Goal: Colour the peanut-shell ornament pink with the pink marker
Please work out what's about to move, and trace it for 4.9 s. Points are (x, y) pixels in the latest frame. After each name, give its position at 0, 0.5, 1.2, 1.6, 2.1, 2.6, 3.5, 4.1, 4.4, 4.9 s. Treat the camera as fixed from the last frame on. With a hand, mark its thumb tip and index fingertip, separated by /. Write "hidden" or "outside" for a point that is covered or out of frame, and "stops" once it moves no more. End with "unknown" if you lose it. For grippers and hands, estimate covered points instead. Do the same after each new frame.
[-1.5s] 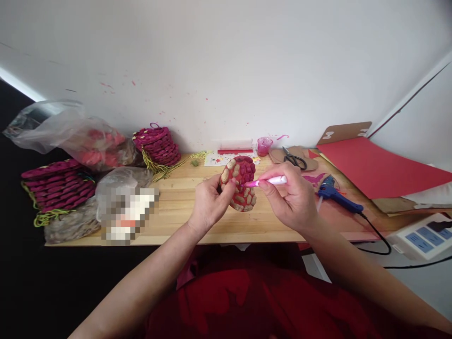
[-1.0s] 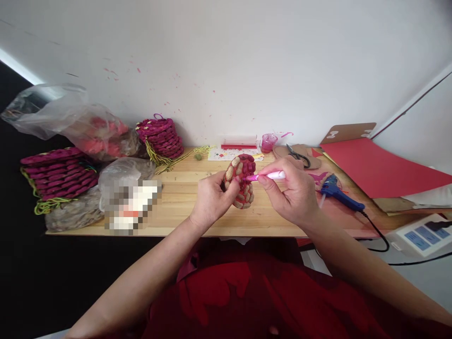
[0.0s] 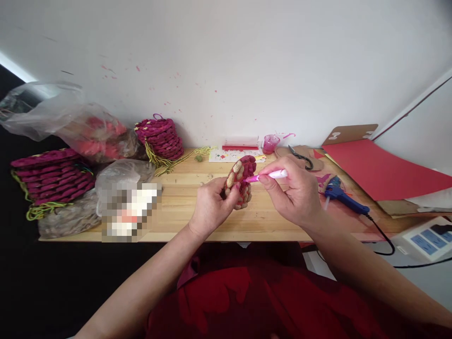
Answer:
peanut-shell ornament: (242, 182) (241, 180) (238, 180) (236, 180) (233, 180) stops
pink and white marker: (266, 176) (259, 179) (257, 185) (258, 187) (256, 192) (251, 190) (255, 182) (245, 191) (245, 188) (246, 193)
left hand: (236, 186)/(229, 199) (236, 185)/(230, 197) (233, 180)/(228, 193) (230, 178)/(225, 192) (227, 176)/(223, 193) (227, 179)/(222, 193) (228, 180)/(223, 193) (229, 182)/(223, 195) (230, 183)/(223, 195) (228, 180)/(220, 194)
right hand: (259, 175)/(261, 179) (254, 177)/(257, 181) (250, 186)/(252, 188) (253, 186)/(254, 188) (249, 191)/(251, 192) (246, 190)/(247, 191) (248, 184)/(250, 185) (240, 191)/(242, 194) stops

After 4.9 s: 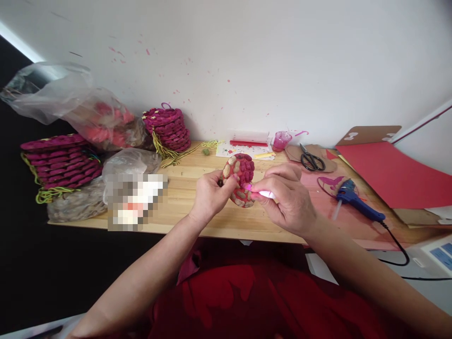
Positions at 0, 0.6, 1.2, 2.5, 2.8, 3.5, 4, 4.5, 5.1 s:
peanut-shell ornament: (241, 179) (238, 178) (237, 177) (237, 178) (238, 178) (239, 184) (239, 181) (243, 177) (239, 158)
pink and white marker: (258, 191) (256, 196) (253, 196) (258, 185) (256, 188) (252, 180) (249, 178) (274, 160) (297, 126)
left hand: (237, 176)/(228, 191) (233, 174)/(227, 188) (232, 172)/(226, 188) (229, 173)/(225, 188) (233, 176)/(227, 191) (234, 181)/(231, 192) (233, 179)/(228, 193) (238, 175)/(231, 188) (236, 153)/(232, 163)
right hand: (252, 190)/(253, 191) (252, 196)/(252, 199) (249, 197)/(250, 198) (257, 185)/(257, 186) (254, 187)/(254, 190) (248, 181)/(249, 184) (244, 179)/(247, 182) (272, 160)/(271, 163) (295, 124)/(295, 128)

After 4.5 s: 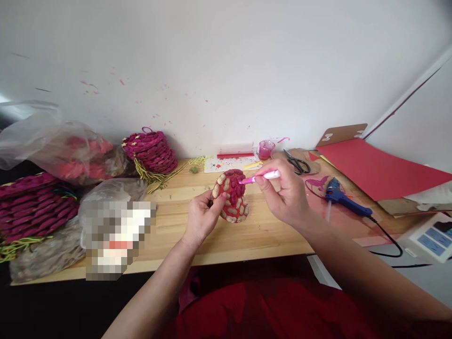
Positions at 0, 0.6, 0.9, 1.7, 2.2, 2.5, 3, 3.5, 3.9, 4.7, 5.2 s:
peanut-shell ornament: (232, 195) (227, 174) (226, 172) (228, 173) (235, 182) stops
pink and white marker: (259, 177) (278, 136) (270, 139) (278, 137) (248, 163) (247, 169) (246, 171) (247, 169) (252, 165) stops
left hand: (228, 194)/(222, 207) (223, 170)/(221, 179) (223, 168)/(220, 178) (224, 170)/(221, 182) (234, 179)/(229, 189) (233, 182)/(227, 192) (233, 184)/(227, 195) (232, 185)/(224, 195) (232, 185)/(223, 196) (235, 184)/(229, 192) (232, 182)/(228, 191)
right hand: (257, 178)/(257, 181) (276, 134)/(277, 137) (265, 143)/(270, 145) (277, 131)/(278, 138) (248, 159)/(249, 161) (245, 168)/(245, 167) (242, 170)/(241, 172) (244, 171)/(242, 172) (251, 163)/(251, 164) stops

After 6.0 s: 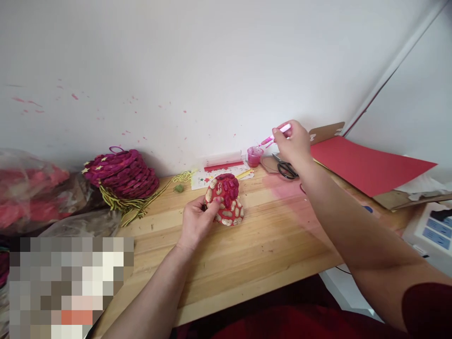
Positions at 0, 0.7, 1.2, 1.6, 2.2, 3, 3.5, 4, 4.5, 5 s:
pink and white marker: (274, 137) (257, 146) (261, 142) (244, 172) (242, 180) (244, 179) (244, 180) (244, 179) (240, 185) (242, 184)
right hand: (273, 132)/(275, 133) (245, 151)/(258, 151) (257, 142)/(262, 145) (246, 163)/(249, 165) (242, 173)/(243, 176) (242, 176)/(245, 176) (243, 175)/(245, 176) (242, 176)/(245, 177) (238, 185)/(238, 185) (240, 181)/(241, 181)

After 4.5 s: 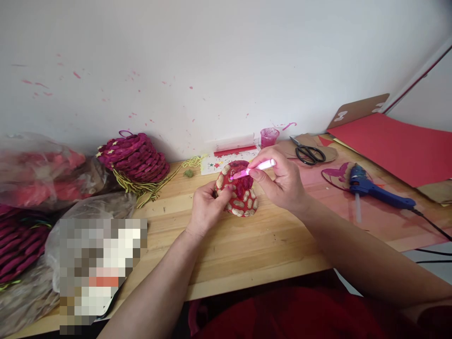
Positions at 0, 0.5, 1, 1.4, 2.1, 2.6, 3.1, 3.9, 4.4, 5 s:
pink and white marker: (253, 170) (255, 169) (255, 169) (255, 170) (252, 172) (257, 164) (258, 165) (263, 160) stops
right hand: (250, 170)/(251, 171) (253, 166)/(254, 166) (251, 170)/(252, 169) (251, 169)/(252, 170) (251, 174)/(249, 172) (258, 163)/(258, 162) (259, 162)/(259, 161) (261, 159)/(261, 159) (262, 155)/(262, 155) (263, 154)/(263, 155)

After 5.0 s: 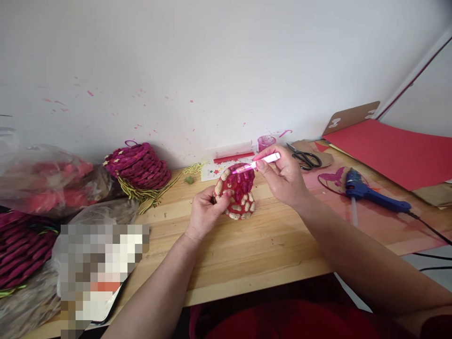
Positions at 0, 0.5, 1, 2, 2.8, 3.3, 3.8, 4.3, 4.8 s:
left hand: (234, 192)/(229, 200) (230, 190)/(229, 196) (231, 190)/(229, 197) (230, 189)/(225, 198) (232, 190)/(227, 197) (230, 188)/(227, 196) (230, 187)/(219, 201) stops

